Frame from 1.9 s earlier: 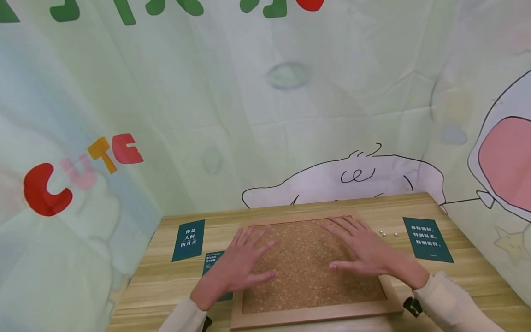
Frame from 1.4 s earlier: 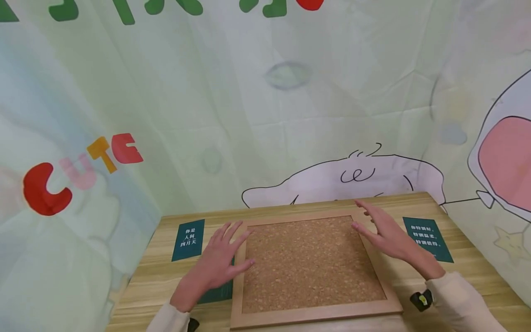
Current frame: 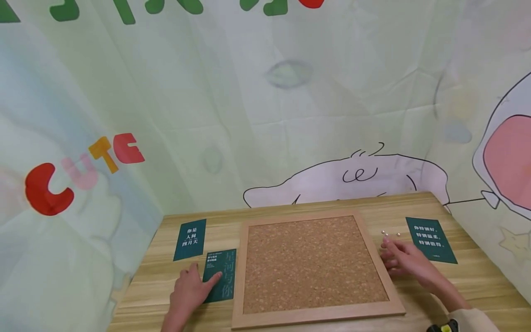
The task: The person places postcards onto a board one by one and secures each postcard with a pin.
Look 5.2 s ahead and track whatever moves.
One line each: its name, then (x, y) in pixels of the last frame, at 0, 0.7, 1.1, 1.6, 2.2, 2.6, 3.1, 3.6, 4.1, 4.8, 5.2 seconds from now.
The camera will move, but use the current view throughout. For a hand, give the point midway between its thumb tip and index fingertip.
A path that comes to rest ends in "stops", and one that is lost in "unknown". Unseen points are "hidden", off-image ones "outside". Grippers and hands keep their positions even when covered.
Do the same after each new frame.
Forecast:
teal postcard with small text and outlined characters: (219, 275) (218, 276) (215, 278) (214, 278) (213, 280) (212, 280) (213, 272) (230, 255) (255, 247) (265, 251) (264, 252)
left hand: (200, 267) (203, 272) (204, 274) (201, 270) (200, 271) (203, 266) (208, 259) (223, 243) (247, 236) (257, 241) (256, 242)
right hand: (370, 240) (362, 250) stops

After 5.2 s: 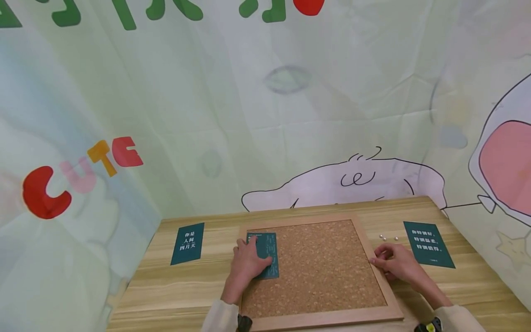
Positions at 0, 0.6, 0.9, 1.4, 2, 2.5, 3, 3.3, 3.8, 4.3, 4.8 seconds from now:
small silver pushpin: (396, 238) (396, 238) (396, 238) (396, 238) (396, 238) (396, 238) (396, 239) (395, 239) (393, 240) (384, 226) (354, 214)
right hand: (360, 255) (360, 256) (360, 256) (360, 256) (361, 254) (384, 237) (383, 238) (382, 239) (381, 238) (372, 226) (342, 214)

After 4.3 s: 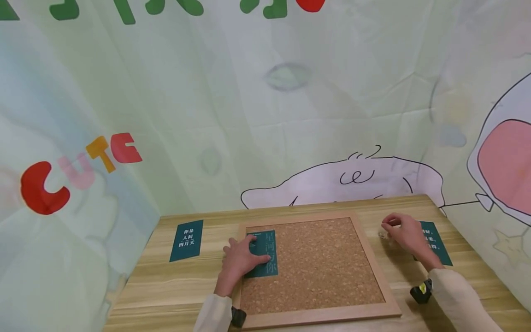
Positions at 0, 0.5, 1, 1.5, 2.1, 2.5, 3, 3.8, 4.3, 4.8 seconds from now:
small silver pushpin: (382, 224) (352, 212) (319, 210) (285, 218) (274, 231) stops
right hand: (370, 224) (341, 212) (307, 210) (275, 217) (264, 229) stops

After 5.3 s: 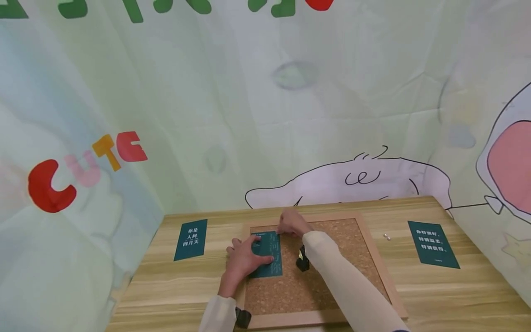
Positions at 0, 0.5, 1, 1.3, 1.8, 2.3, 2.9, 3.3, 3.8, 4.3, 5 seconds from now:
left hand: (256, 245) (257, 246) (256, 246) (256, 246) (256, 247) (256, 246) (256, 246) (251, 240) (208, 227) (183, 236) (180, 244)
right hand: (269, 229) (269, 226) (299, 216) (328, 217) (360, 233) (361, 246) stops

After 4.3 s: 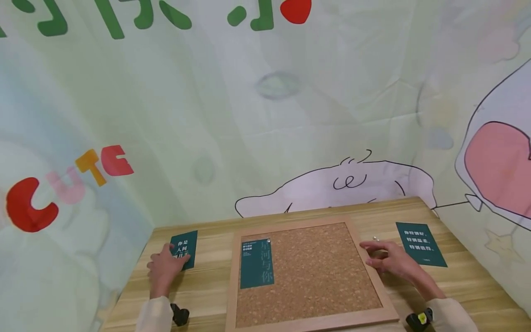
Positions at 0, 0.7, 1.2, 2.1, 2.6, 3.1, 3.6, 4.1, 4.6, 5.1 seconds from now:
teal postcard reading 你是人间四月天: (181, 252) (180, 258) (180, 263) (192, 259) (218, 246) (249, 241) (276, 248) (290, 256) (295, 258) (297, 259)
left hand: (173, 248) (170, 256) (169, 261) (182, 251) (207, 241) (237, 237) (263, 245) (277, 252) (282, 254) (286, 254)

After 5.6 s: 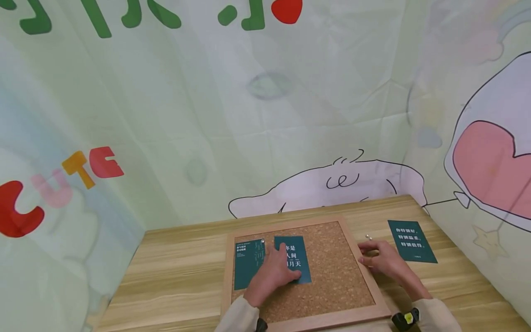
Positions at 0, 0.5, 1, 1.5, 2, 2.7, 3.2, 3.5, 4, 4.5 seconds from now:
left hand: (282, 256) (283, 258) (283, 259) (284, 259) (276, 252) (275, 248) (272, 232) stops
right hand: (346, 251) (346, 251) (346, 251) (346, 251) (346, 251) (346, 251) (346, 251) (346, 251) (351, 244) (359, 240)

